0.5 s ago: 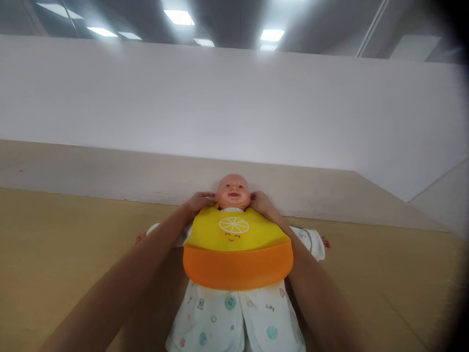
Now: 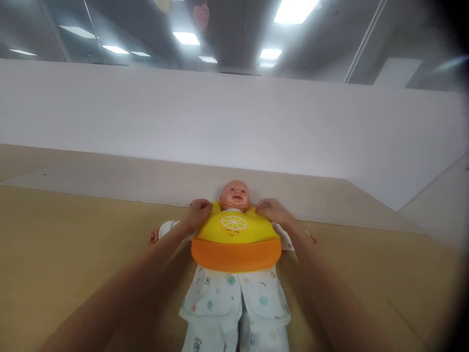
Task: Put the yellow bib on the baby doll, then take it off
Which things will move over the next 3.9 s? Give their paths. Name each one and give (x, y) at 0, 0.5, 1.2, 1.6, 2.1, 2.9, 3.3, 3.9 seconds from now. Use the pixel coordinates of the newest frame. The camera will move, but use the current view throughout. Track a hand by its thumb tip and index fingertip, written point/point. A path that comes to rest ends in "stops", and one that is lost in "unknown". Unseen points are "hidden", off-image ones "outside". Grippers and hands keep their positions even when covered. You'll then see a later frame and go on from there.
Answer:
left hand: (214, 209)/(214, 211) (196, 226)/(204, 224) (202, 267)/(202, 233) (204, 264)/(203, 237) unknown
right hand: (259, 212)/(258, 211) (271, 236)/(270, 242) (274, 254)/(273, 249) (273, 258)/(275, 253) (268, 276)/(272, 256) (268, 274)/(272, 256) (273, 260)/(277, 264) (316, 236)/(310, 240)

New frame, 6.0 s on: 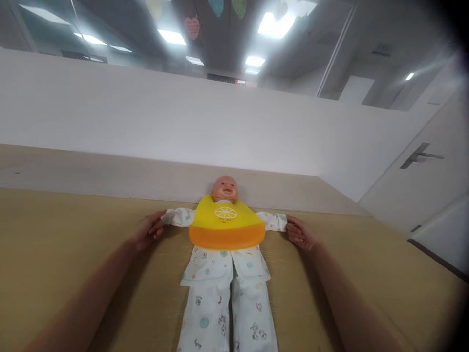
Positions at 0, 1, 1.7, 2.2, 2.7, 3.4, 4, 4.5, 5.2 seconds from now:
left hand: (168, 212)/(159, 223) (166, 218)/(162, 225) (163, 220)/(160, 227) (161, 222)/(158, 233) (162, 223)/(156, 236) (169, 222)/(166, 227) (194, 242)/(193, 249) (196, 251)/(189, 262) (193, 253)/(193, 256)
right hand: (284, 215)/(292, 226) (281, 219)/(291, 228) (285, 219)/(291, 229) (286, 221)/(292, 235) (284, 222)/(293, 237) unknown

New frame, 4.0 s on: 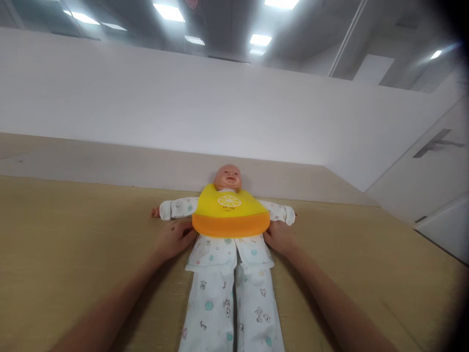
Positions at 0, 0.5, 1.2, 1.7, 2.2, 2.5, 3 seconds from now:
left hand: (197, 229)/(196, 236) (199, 238)/(192, 248) (196, 240)/(196, 243) (195, 239)/(195, 243) (196, 233)/(195, 238) (198, 234)/(195, 241) (197, 236)/(195, 243)
right hand: (264, 228)/(265, 233) (266, 239)/(270, 244) (271, 264)/(277, 269) (272, 265)/(279, 274) (276, 268)/(281, 277) (277, 267)/(282, 277) (275, 268)/(284, 279)

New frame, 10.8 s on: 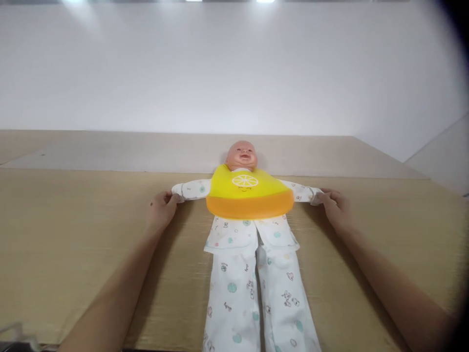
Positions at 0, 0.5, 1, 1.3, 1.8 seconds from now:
left hand: (177, 196)/(178, 200) (175, 197)/(173, 203) (198, 251)/(198, 247) (210, 244)/(208, 246) (212, 250)/(204, 254)
right hand: (319, 194)/(317, 201) (321, 196)/(329, 190) (298, 254)/(301, 242) (293, 239)/(292, 242) (298, 244)/(293, 251)

